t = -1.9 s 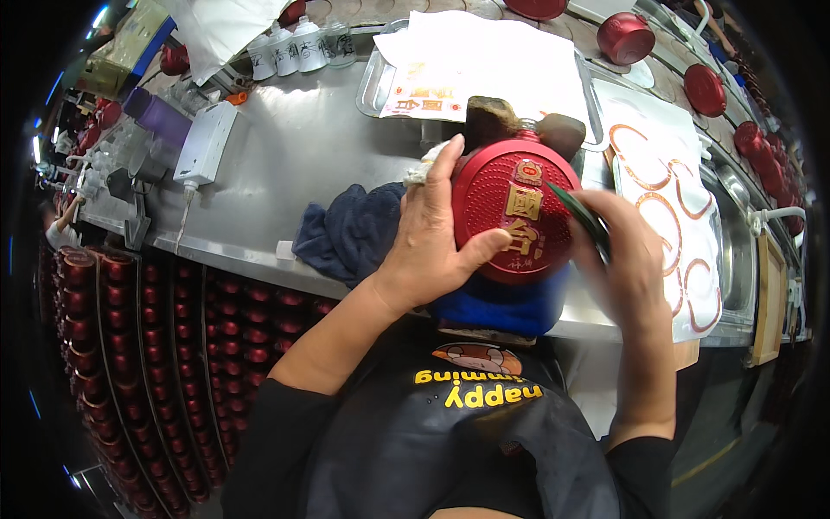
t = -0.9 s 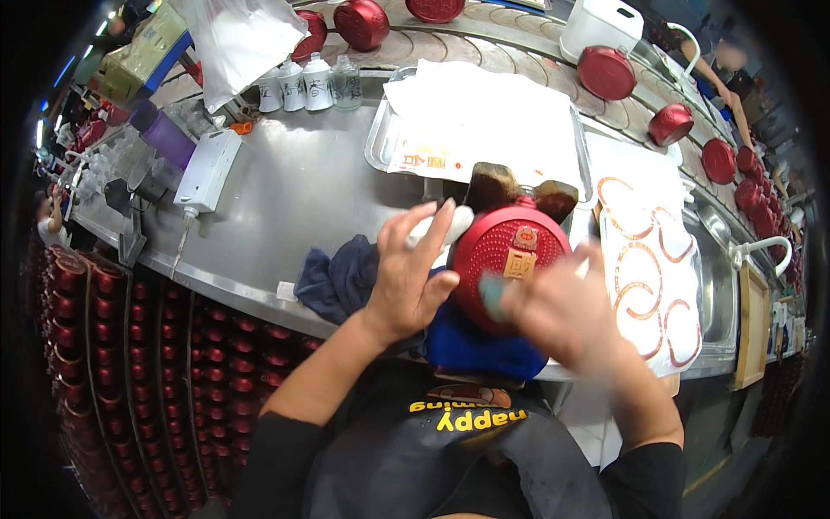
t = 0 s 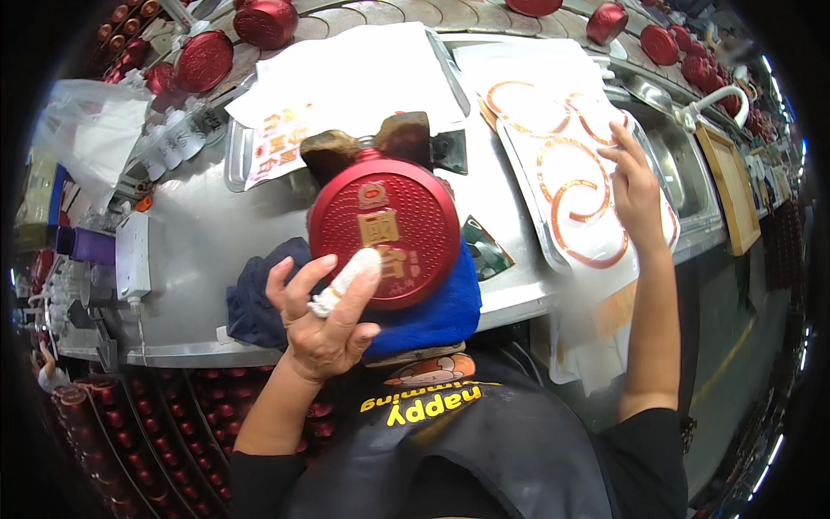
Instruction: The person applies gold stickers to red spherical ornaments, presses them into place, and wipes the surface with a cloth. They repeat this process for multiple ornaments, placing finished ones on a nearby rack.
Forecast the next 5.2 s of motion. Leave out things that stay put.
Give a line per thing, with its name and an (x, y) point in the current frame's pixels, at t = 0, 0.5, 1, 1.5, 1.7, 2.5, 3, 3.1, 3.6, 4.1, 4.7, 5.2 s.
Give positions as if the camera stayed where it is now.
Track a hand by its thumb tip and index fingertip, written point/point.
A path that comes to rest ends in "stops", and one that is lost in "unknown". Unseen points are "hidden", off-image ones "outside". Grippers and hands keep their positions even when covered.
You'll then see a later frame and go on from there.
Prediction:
gold ring sticker: (525, 109) (506, 103) (508, 98) (542, 119) (544, 196) (347, 172) (350, 170) (348, 169) (345, 171) (344, 171) (333, 179) (326, 185)
left hand: (382, 325)/(373, 271) (376, 327)/(364, 290) (373, 313)/(370, 282) (551, 162)/(526, 109) (498, 196)/(504, 195) (345, 173)/(328, 182) (348, 177)/(333, 185) (348, 177)/(333, 185) (347, 177)/(333, 188) (347, 179)/(335, 187) (342, 181)/(327, 194) (337, 191)/(327, 210)
right hand: (615, 169)/(601, 146) (529, 128)/(508, 118) (520, 108)/(517, 106) (567, 101)/(595, 98) (565, 149)/(586, 150) (416, 160)/(436, 163) (429, 161)/(428, 155) (425, 166)/(409, 149) (429, 196)/(403, 168) (420, 198)/(404, 167) (416, 205)/(386, 168) (419, 200)/(386, 162)

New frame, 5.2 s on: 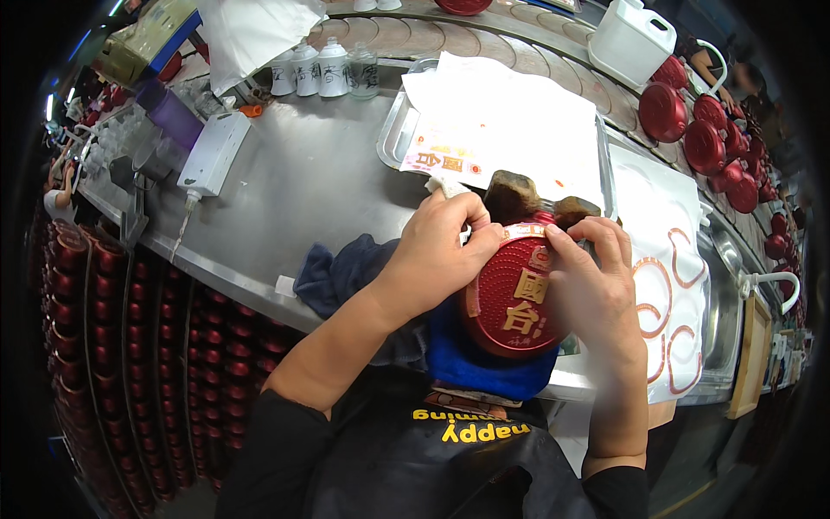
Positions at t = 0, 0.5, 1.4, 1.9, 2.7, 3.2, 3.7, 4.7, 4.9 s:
gold ring sticker: (525, 231) (507, 236) (504, 240) (506, 239) (509, 235) (543, 230) (561, 244) (573, 257) (575, 260)
left hand: (502, 229)/(478, 237) (481, 283)/(466, 250) (484, 310)/(466, 245) (484, 310)/(464, 249) (467, 259)/(467, 235) (506, 276)/(518, 218) (540, 281)/(550, 229) (548, 293)/(555, 230) (547, 298)/(559, 231)
right hand: (555, 272)/(553, 230) (546, 274)/(537, 226) (551, 270)/(541, 226) (550, 267)/(541, 226) (544, 267)/(540, 224) (562, 275)/(568, 231) (577, 275)/(582, 245) (580, 302)/(585, 304) (582, 312)/(584, 317)

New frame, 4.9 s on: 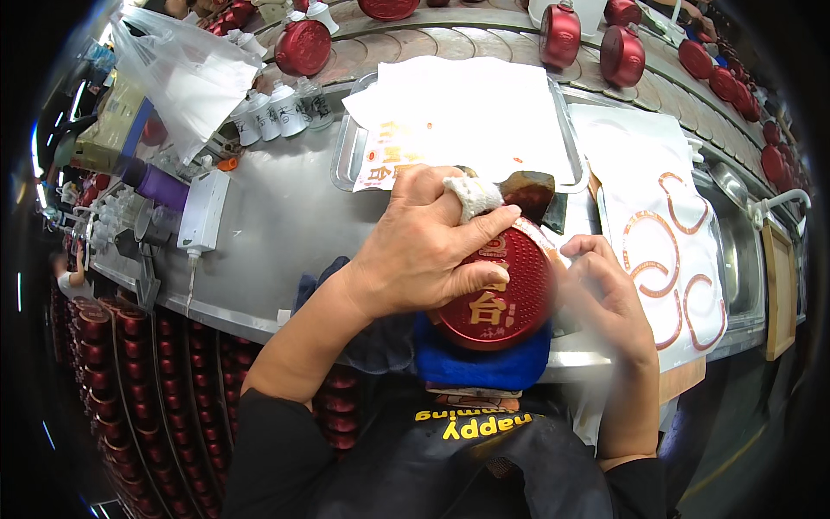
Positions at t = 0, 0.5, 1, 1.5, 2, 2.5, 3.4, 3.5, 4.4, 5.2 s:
red round bottle with gold characters: (495, 285) (495, 285) (495, 285) (495, 285) (495, 285) (495, 285) (495, 285) (495, 285) (495, 285) (489, 269)
gold ring sticker: (538, 236) (554, 267) (554, 288) (546, 253) (547, 262) (547, 265) (535, 231) stops
left hand: (510, 284)/(512, 211) (531, 312)/(539, 234) (533, 315)/(551, 240) (522, 296)/(534, 222) (535, 302)/(545, 233) (536, 305)/(546, 232) (497, 342)/(502, 333) (494, 344)/(501, 334) (435, 332)/(422, 328) (506, 337)/(482, 296)
right hand: (563, 289)/(568, 293) (555, 300)/(557, 302) (537, 380)/(539, 366) (566, 304)/(546, 257) (554, 333)/(541, 287) (551, 336)/(539, 291) (558, 325)/(545, 284) (559, 325)/(544, 284) (548, 353)/(522, 321) (514, 322)/(552, 254)

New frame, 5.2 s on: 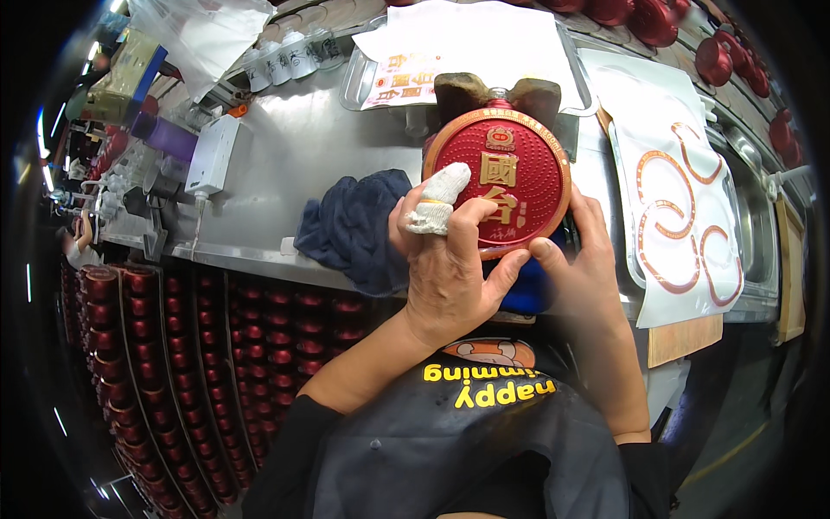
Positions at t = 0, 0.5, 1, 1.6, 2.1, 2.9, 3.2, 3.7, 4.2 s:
red round bottle with gold characters: (498, 179) (501, 180) (509, 178) (513, 179) (513, 179) (506, 177) (505, 177) (524, 174) (515, 178)
gold ring sticker: (545, 136) (534, 123) (530, 118) (529, 117) (533, 118) (513, 111) (510, 112) (532, 111) (522, 111)
left hand: (518, 256)/(491, 201) (450, 246)/(434, 240) (459, 236)/(445, 231) (460, 231)/(447, 230) (458, 230)/(444, 227) (485, 235)/(433, 197) (487, 233)/(433, 196) (492, 289)/(455, 225) (531, 328)/(511, 250)
right hand: (526, 239)/(564, 174) (524, 245)/(561, 177) (532, 242)/(564, 182) (531, 249)/(580, 180) (532, 245)/(573, 181) (536, 242)/(576, 183) stops

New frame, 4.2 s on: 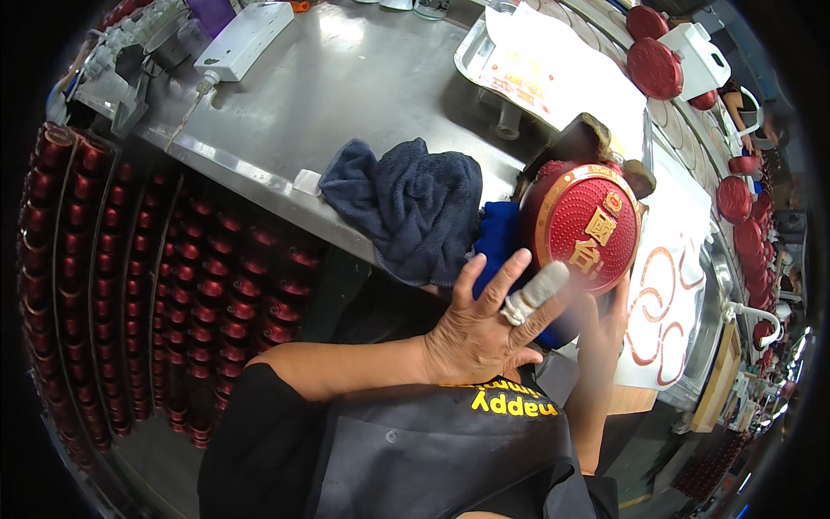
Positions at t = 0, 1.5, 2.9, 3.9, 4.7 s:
green scraper card: hidden (580, 292) (548, 220) (613, 282) (617, 281)
gold ring sticker: (615, 178) (631, 211) (605, 173) (618, 178) (609, 174)
left hand: (534, 358)/(562, 290) (526, 340)/(554, 291) (507, 250)/(506, 170) (550, 266)/(514, 169) (542, 257)/(512, 172)
right hand: (580, 290)/(609, 254) (588, 307)/(602, 293) (556, 228)/(561, 193) (610, 288)/(626, 268) (614, 289)/(626, 270)

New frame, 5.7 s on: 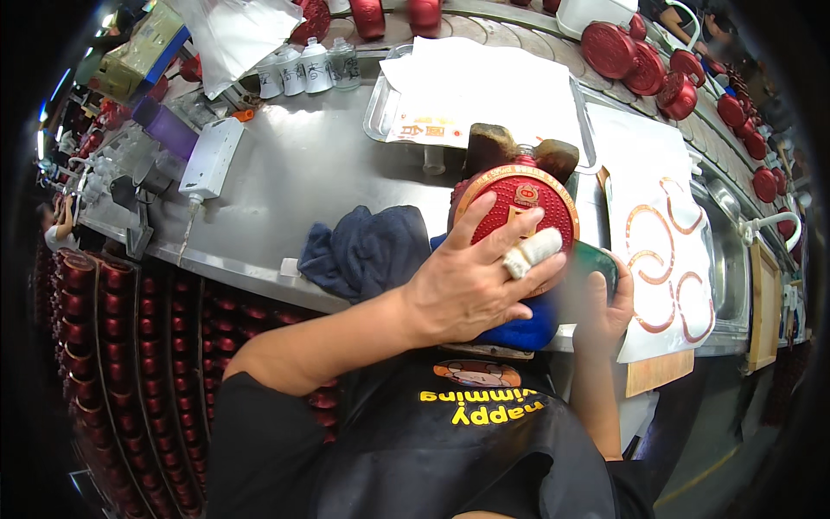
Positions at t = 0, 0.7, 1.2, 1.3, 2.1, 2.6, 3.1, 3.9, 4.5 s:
red round bottle with gold characters: (519, 218) (527, 233) (527, 233) (527, 233) (527, 233) (527, 233) (527, 233) (512, 235) (477, 229)
gold ring sticker: (551, 183) (564, 195) (564, 195) (564, 195) (564, 195) (564, 195) (564, 195) (556, 192) (495, 298)
dark blue cloth: (363, 253) (528, 141) (447, 212) (451, 254) (482, 188) (487, 196) (473, 238) (371, 192) (371, 192)
left hand: (527, 312)/(552, 261) (497, 171)/(509, 153) (450, 271)/(476, 248) (462, 306)/(497, 286) (501, 216)/(520, 195) (504, 247)/(514, 229) (492, 296)/(515, 279) (472, 143)/(486, 171) (473, 272)/(450, 240)
right hand: (595, 273)/(603, 254) (592, 284)/(600, 261) (576, 264)/(578, 247) (576, 264)/(574, 248) (583, 267)/(580, 251) (578, 265)/(576, 250) (575, 267)/(571, 251) (680, 145)/(676, 123) (627, 78)/(627, 74)

